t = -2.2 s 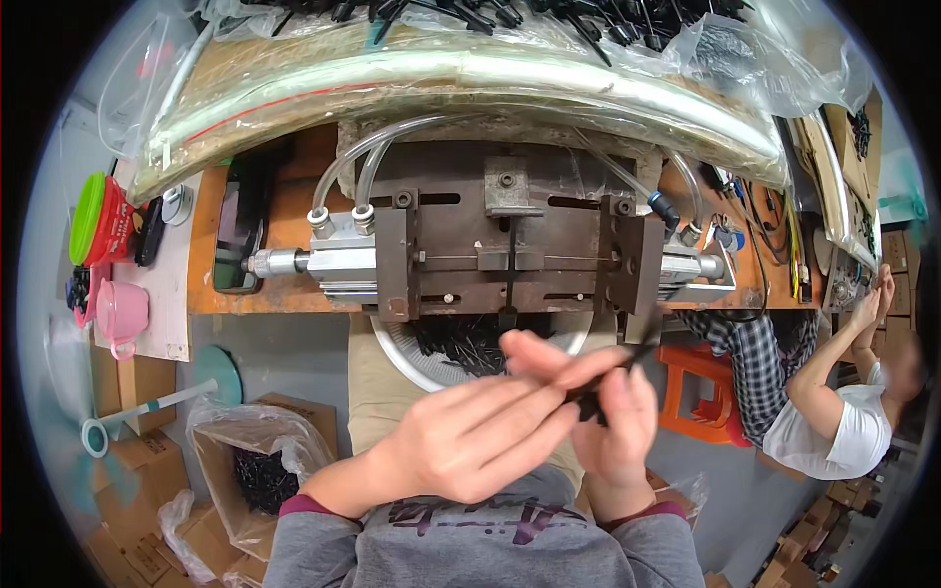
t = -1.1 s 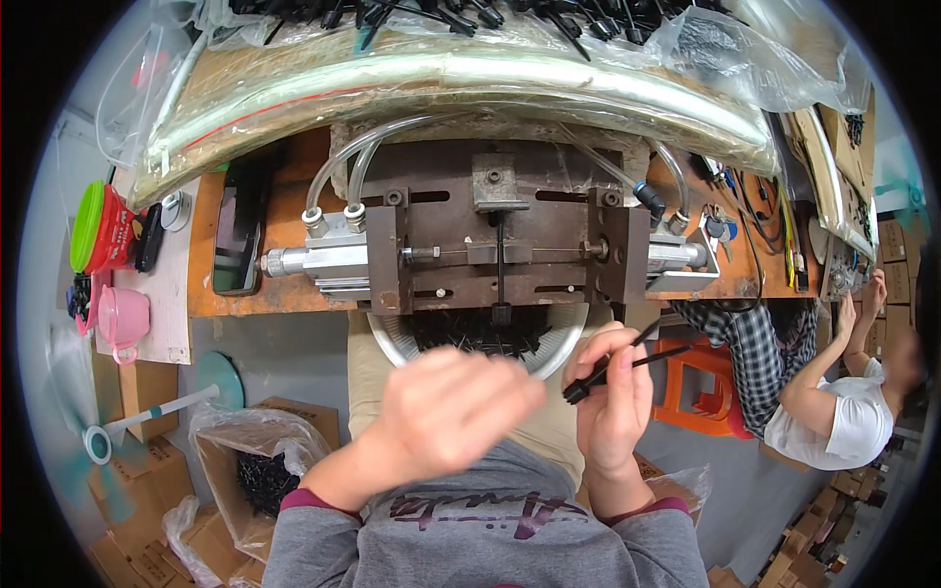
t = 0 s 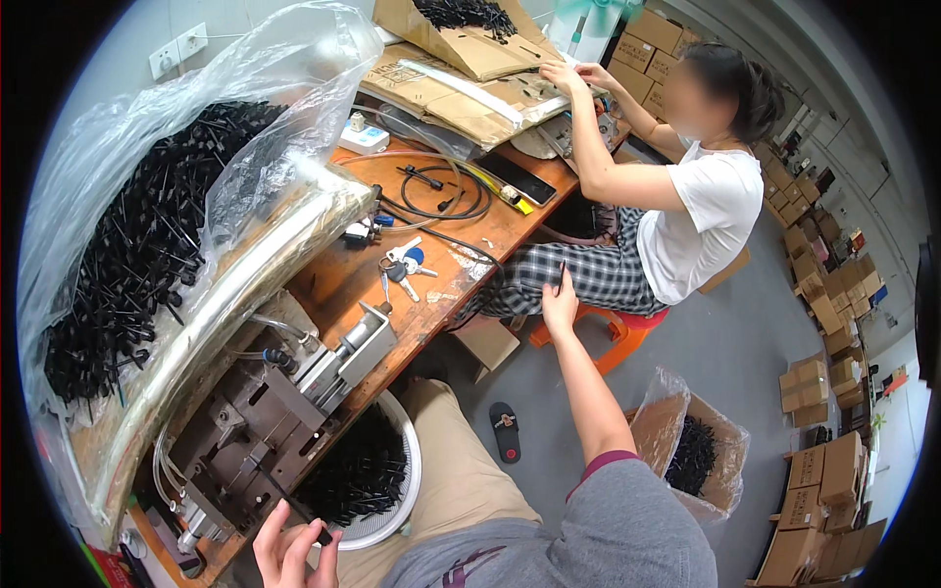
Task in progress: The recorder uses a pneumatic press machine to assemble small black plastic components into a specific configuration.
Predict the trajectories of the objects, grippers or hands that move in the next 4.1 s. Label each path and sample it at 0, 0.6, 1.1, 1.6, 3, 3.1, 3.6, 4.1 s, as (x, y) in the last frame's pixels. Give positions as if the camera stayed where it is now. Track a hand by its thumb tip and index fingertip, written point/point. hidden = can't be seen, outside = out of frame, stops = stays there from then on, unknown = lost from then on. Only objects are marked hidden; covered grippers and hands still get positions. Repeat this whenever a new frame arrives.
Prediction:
black plastic stem: (294, 506) (284, 503) (277, 510) (281, 509) (252, 450) (250, 449) (258, 463) hidden
black plastic stems: (562, 282) (669, 292) (552, 323) (643, 339) (389, 455) (386, 465) (341, 468) (250, 453)
left hand: (331, 535)/(313, 522) (317, 527)/(300, 520) (311, 531)/(295, 526) (314, 528)/(295, 517) (310, 493)/(293, 482) (309, 493)/(292, 480) (325, 506)/(294, 481) (303, 505)/(281, 493)
right hand: (541, 288)/(560, 266) (665, 276)/(666, 243) (534, 316)/(537, 296) (638, 331)/(646, 291) (392, 458)/(363, 452) (388, 464)/(368, 477) (334, 458)/(339, 465) (176, 299)/(169, 254)

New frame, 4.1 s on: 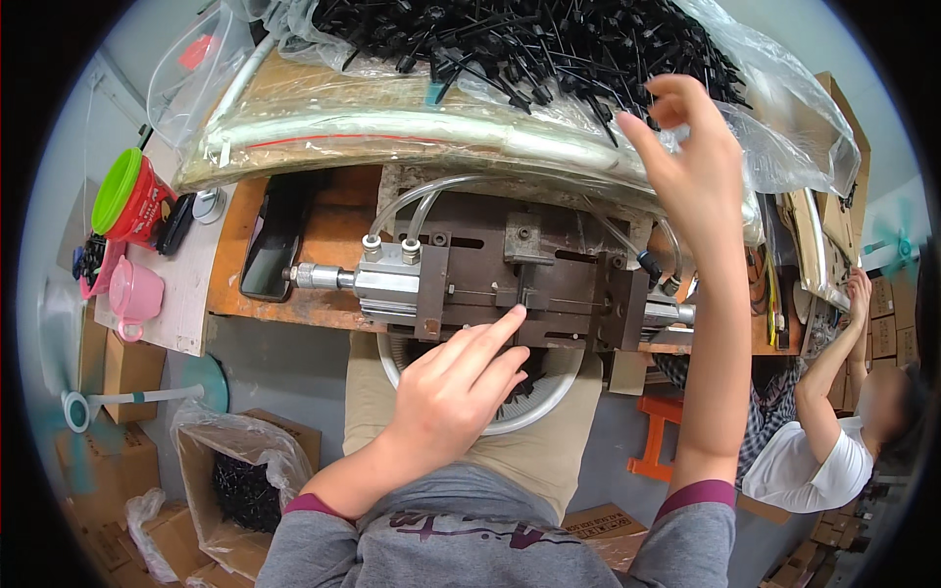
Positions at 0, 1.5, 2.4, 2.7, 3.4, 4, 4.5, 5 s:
small bunch of black plastic stems: hidden (660, 252) (640, 369) (634, 377) (620, 321) (641, 371) (537, 329) (526, 310)
black plastic stem: hidden hidden hidden hidden (528, 325) (523, 290) (497, 357) (440, 386)
left hand: (515, 379)/(517, 353) (470, 426)/(472, 392) (507, 373)/(518, 350) (507, 366)/(517, 342) (503, 386)/(524, 359) (505, 365)/(517, 345) (482, 397)/(488, 377) (442, 433)/(428, 386)
right hand: (625, 121)/(658, 90) (662, 264)/(653, 237) (632, 383)/(622, 362) (635, 386)/(618, 369) (623, 355)/(604, 318) (588, 407)/(647, 361) (533, 368)/(541, 350) (528, 360)/(528, 344)

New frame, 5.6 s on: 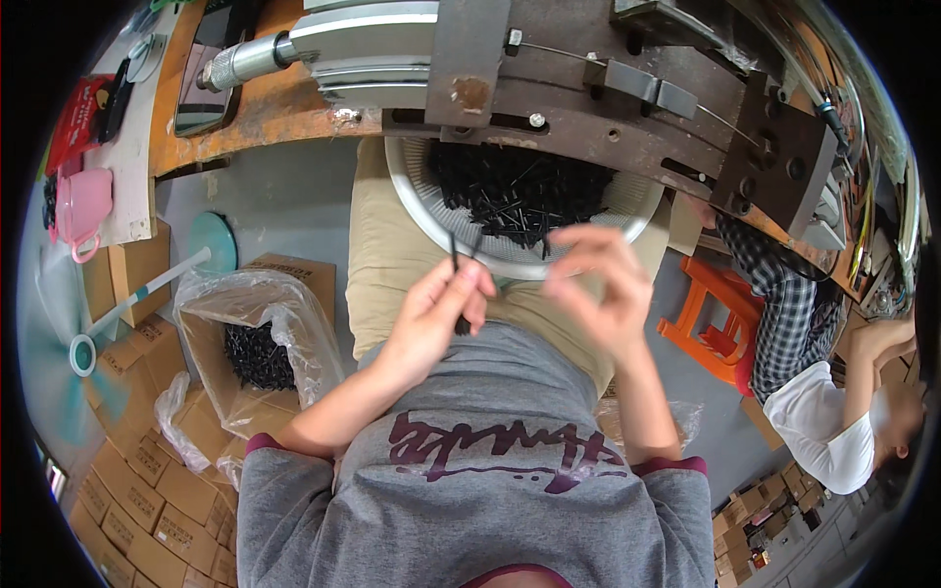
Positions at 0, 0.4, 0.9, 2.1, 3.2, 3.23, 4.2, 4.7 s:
small bunch of black plastic stems: (463, 282) (413, 259) (421, 226) (490, 288) (381, 236) (387, 235) (387, 261) (392, 265)
black plastic stem: hidden hidden hidden hidden (474, 235) (477, 244) (494, 314) (494, 313)
left hand: (471, 271)/(487, 289) (433, 229)/(439, 279) (453, 225)/(458, 218) (533, 315)/(535, 316) (424, 233)/(437, 220) (429, 233)/(443, 221) (453, 264)/(475, 261) (463, 271)/(482, 267)
right hand: (541, 286)/(555, 269) (527, 230)/(537, 222) (524, 226)/(535, 224) (584, 256)/(563, 260) (481, 252)/(485, 246) (483, 260)/(486, 253) (508, 351)/(512, 346) (500, 348)/(506, 341)

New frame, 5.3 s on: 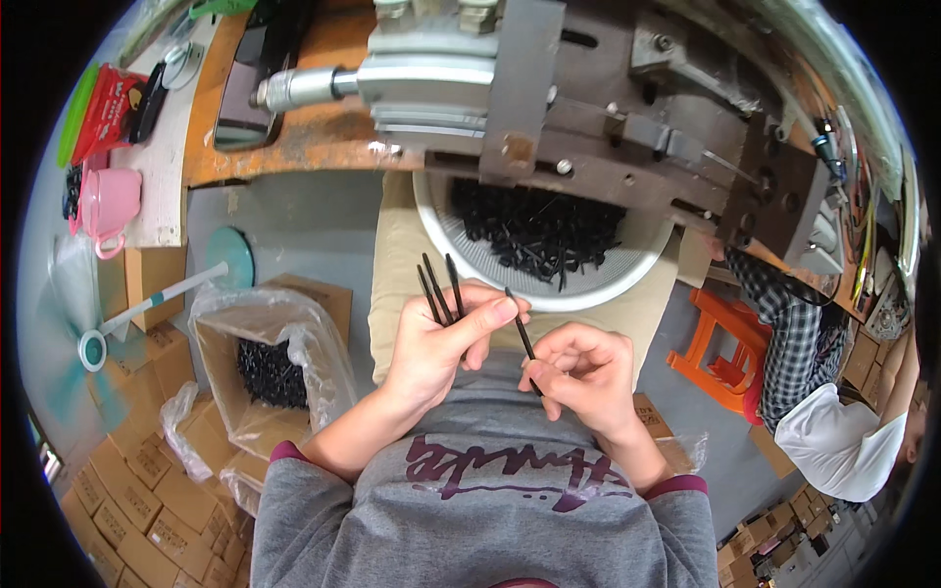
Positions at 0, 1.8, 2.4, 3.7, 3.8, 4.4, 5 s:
black plastic stem: (525, 340) (648, 127) hidden hidden hidden hidden hidden
left hand: (500, 304)/(517, 301) (618, 247)/(630, 216) unknown

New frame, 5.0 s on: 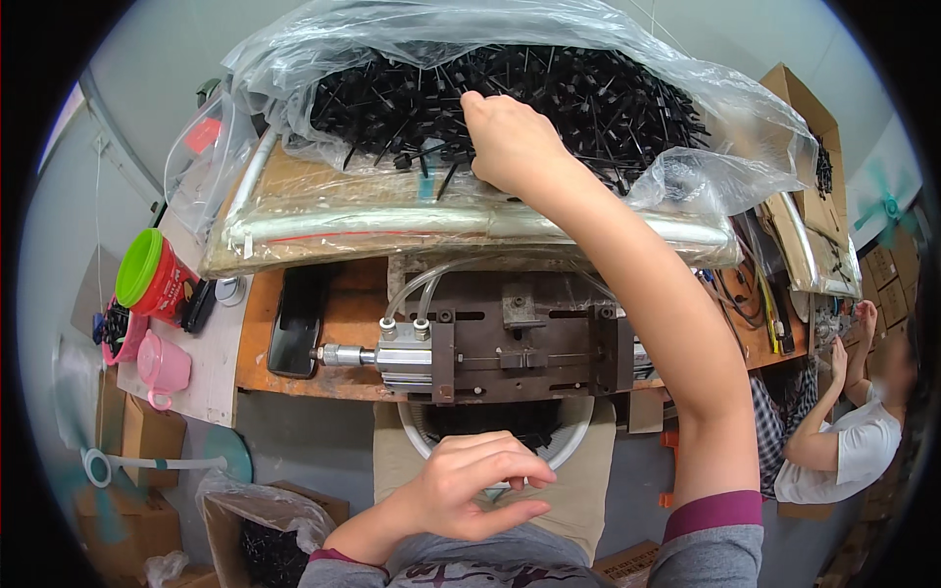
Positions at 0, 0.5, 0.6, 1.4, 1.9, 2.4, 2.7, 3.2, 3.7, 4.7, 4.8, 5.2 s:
bunch of black plastic stems: (473, 106) (503, 131) (504, 135) (627, 62) (637, 101) (582, 330) (640, 325) (634, 399) (592, 420) (610, 432) (600, 439) (596, 437)
black plastic stem: hidden hidden hidden hidden hidden hidden (535, 413) (521, 352) (519, 364) hidden hidden hidden
left hand: (539, 501)/(543, 473) (544, 507)/(547, 486) (541, 509)/(543, 489) (530, 504)/(533, 466) (534, 433)/(541, 393) (520, 416)/(541, 396) (531, 470)/(539, 442) (525, 418)/(526, 395) (540, 442)/(546, 411) (521, 422)/(523, 399) (538, 444)/(537, 410) (533, 452)/(534, 419)
right hand: (481, 158)/(482, 127) (526, 173)/(516, 144) (530, 173)/(519, 144) (599, 60)/(591, 61) (607, 87)/(599, 88) (553, 341)/(544, 339) (615, 318)/(612, 307) (594, 378)/(609, 362) (575, 417)/(578, 389) (574, 405)/(587, 391) (573, 408)/(583, 393) (579, 404)/(582, 384)

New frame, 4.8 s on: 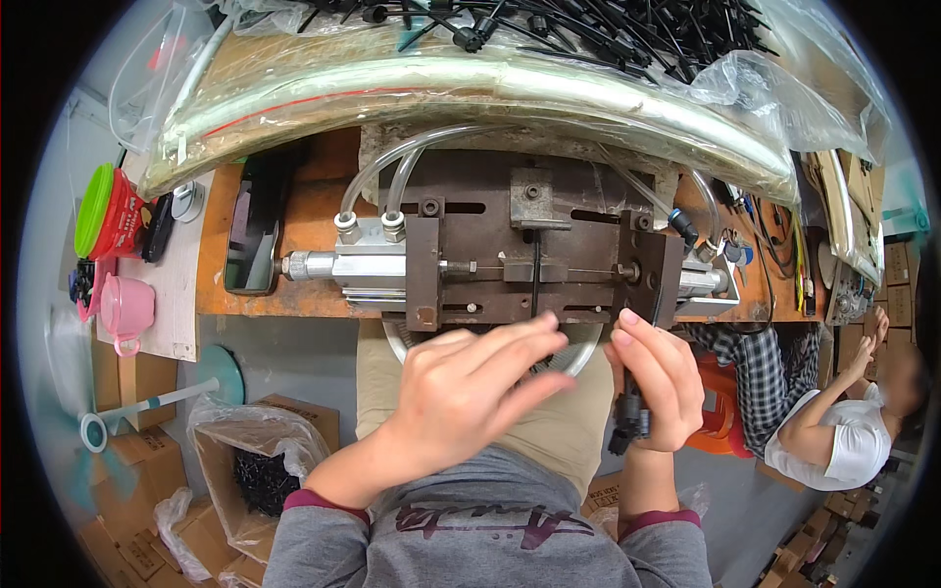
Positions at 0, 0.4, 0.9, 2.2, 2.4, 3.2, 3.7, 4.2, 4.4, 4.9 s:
bunch of black plastic stems: (631, 397) (626, 394) (620, 404) (607, 402) (592, 419) (634, 359) (537, 267) (540, 275) hidden hidden
black plastic stem: hidden (544, 317) (537, 265) hidden hidden hidden hidden hidden hidden hidden
black plastic stem: hidden hidden hidden hidden (576, 348) (537, 263) (522, 334) (516, 370) (528, 385) hidden
left hand: (549, 388)/(554, 347) (542, 400)/(549, 360) (528, 351)/(534, 323) (562, 412)/(565, 374) (552, 413)/(562, 381) (525, 349)/(533, 324) (509, 406)/(509, 369) (494, 440)/(492, 408) (503, 445)/(505, 417) (401, 399)/(380, 380)
right hand: (599, 347)/(617, 332) (608, 343)/(618, 322) (586, 357)/(611, 341) (595, 363)/(610, 350) (584, 360)/(600, 343) (588, 398)/(626, 368) (540, 354)/(545, 334) (551, 340)/(544, 321) (564, 332)/(532, 327) (797, 276)/(766, 259)

